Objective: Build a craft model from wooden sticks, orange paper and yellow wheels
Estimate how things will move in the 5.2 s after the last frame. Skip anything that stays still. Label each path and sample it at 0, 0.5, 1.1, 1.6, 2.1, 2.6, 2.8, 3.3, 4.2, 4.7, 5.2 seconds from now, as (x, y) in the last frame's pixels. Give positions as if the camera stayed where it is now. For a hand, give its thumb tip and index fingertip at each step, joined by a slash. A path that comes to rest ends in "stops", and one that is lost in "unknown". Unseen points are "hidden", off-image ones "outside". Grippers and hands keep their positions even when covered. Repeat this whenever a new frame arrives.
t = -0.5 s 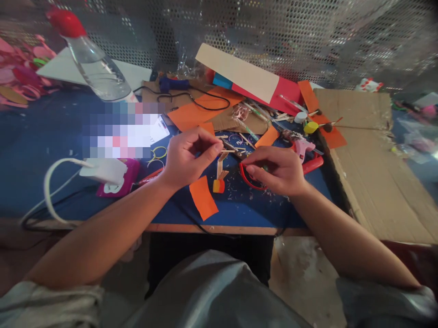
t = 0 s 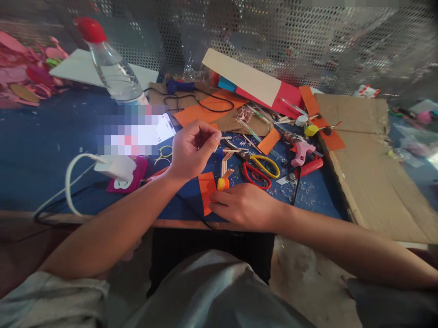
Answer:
orange paper strip: (207, 193) (253, 133) (241, 153) (242, 153) (242, 153) (242, 156) (244, 156) (247, 154) (243, 155) stops
left hand: (225, 133)/(218, 139) (228, 167)/(232, 134) (241, 166)/(229, 155) (240, 164)/(231, 158) (239, 158)/(230, 155) (240, 162)/(235, 156) (241, 163)/(236, 150) (244, 162)/(230, 149) (245, 160)/(233, 154) (245, 163)/(235, 155) (244, 159)/(233, 153)
right hand: (209, 218)/(215, 211) (273, 148)/(273, 134) (246, 171)/(245, 156) (247, 161)/(247, 158) (246, 159)/(251, 159) (241, 162)/(242, 151) (243, 160)/(243, 154) (249, 155)/(248, 150) (243, 159)/(241, 153) (242, 158)/(240, 158) (243, 157)/(243, 161)

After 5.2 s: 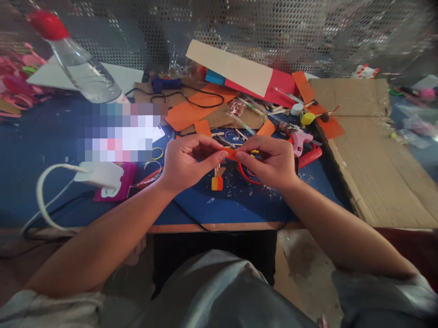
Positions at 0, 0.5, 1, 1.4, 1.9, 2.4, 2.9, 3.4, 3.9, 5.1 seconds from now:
orange paper strip: (232, 154) (231, 154) (232, 157) (232, 156) (232, 150) (232, 157) (232, 151) (231, 147) (226, 140) (237, 181)
left hand: (234, 156)/(222, 151) (233, 155)/(222, 152) (234, 159)/(227, 155) (234, 161)/(230, 157) (226, 149)/(223, 148) (234, 163)/(232, 158) (231, 156)/(229, 150) (227, 151)/(221, 140) (202, 129)/(207, 139) (237, 182)/(225, 180)
right hand: (233, 154)/(234, 158) (233, 154)/(233, 158) (232, 156)/(231, 157) (232, 159)/(230, 159) (235, 154)/(235, 153) (232, 160)/(232, 159) (235, 157)/(233, 153) (237, 157)/(236, 155) (243, 156)/(241, 153) (229, 171)/(230, 171)

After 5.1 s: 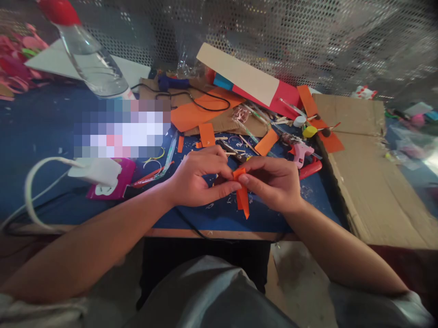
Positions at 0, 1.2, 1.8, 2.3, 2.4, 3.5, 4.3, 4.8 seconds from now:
orange paper strip: (242, 190) (243, 190) (242, 189) (242, 192) (242, 192) (242, 193) (241, 198) (244, 200)
left hand: (242, 190)/(230, 187) (242, 189)/(230, 186) (238, 182)/(228, 187) (240, 183)/(228, 186) (239, 181)/(228, 186) (243, 185)/(228, 187) stops
right hand: (234, 178)/(235, 178) (241, 169)/(236, 172) (239, 174)/(234, 178) (236, 180)/(236, 182) (234, 181)/(236, 182) (234, 183)/(236, 184) (234, 182)/(238, 187) (233, 177)/(238, 183)

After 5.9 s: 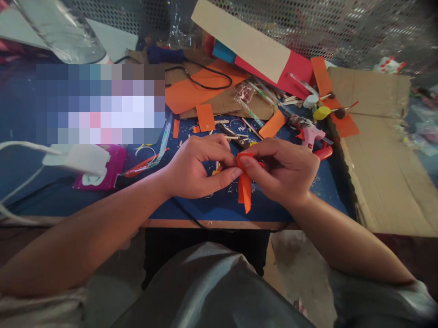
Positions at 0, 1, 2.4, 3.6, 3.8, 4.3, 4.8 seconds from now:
orange paper strip: (246, 183) (241, 180) (241, 183) (241, 186) (240, 179) (237, 180) (236, 166)
left hand: (245, 177)/(235, 180) (243, 175)/(233, 181) (245, 172)/(231, 177) (243, 170)/(231, 180) (242, 169)/(228, 177) (240, 167)/(229, 175) (237, 155)/(224, 166)
right hand: (236, 158)/(238, 165) (240, 154)/(239, 159) (234, 158)/(238, 164) (234, 159)/(239, 165) (244, 152)/(239, 161) (243, 151)/(243, 159) (226, 167)/(240, 167)

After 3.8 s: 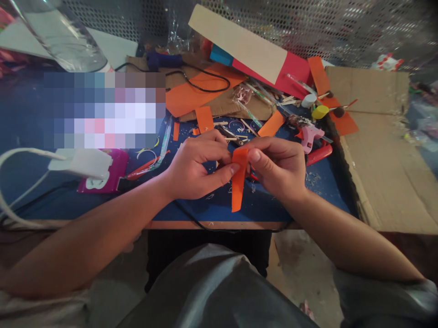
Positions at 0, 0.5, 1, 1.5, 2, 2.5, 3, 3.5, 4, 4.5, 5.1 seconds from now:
orange paper strip: (239, 179) (236, 181) (235, 167) (235, 161) (232, 154) (228, 150) (225, 149) (225, 150) (232, 160) (233, 166) (238, 180)
left hand: (241, 170)/(228, 178) (239, 167)/(229, 176) (236, 156)/(224, 167) (238, 151)/(223, 161) (230, 141)/(221, 154) (227, 136)/(215, 152) (226, 134)/(213, 150) (228, 138)/(214, 152) (232, 149)/(221, 159) (233, 154)/(220, 165) (238, 168)/(226, 174)
right hand: (241, 153)/(238, 162) (240, 152)/(242, 160) (225, 168)/(239, 167) (223, 175)/(233, 171) (223, 172)/(231, 170) (223, 186)/(231, 172) (222, 183)/(225, 168) (223, 185)/(222, 161) (221, 181)/(233, 177) (222, 177)/(236, 171) (235, 157)/(239, 160)

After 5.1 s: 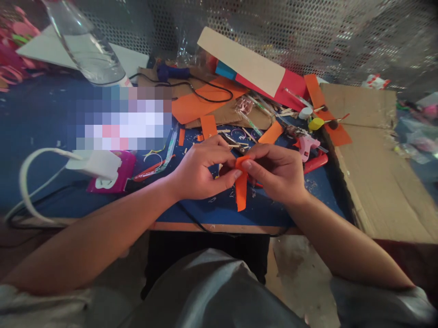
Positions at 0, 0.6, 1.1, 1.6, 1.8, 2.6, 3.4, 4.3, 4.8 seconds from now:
orange paper strip: (241, 183) (245, 164) (252, 128) (242, 117) (244, 123) (280, 123) (272, 142) (264, 159) (263, 158)
left hand: (241, 172)/(230, 177) (249, 165)/(226, 159) (246, 167)/(231, 164) (218, 145)/(226, 160) (217, 141)/(224, 160) (245, 169)/(232, 161) (242, 166)/(237, 166) (243, 165)/(241, 155) (243, 166)/(243, 157)
right hand: (239, 161)/(242, 165) (243, 172)/(240, 174) (246, 169)/(245, 166) (233, 163)/(233, 149) (240, 155)/(238, 151) (243, 160)/(267, 163) (247, 163)/(254, 146) (248, 173)/(252, 161) (249, 172)/(255, 160)

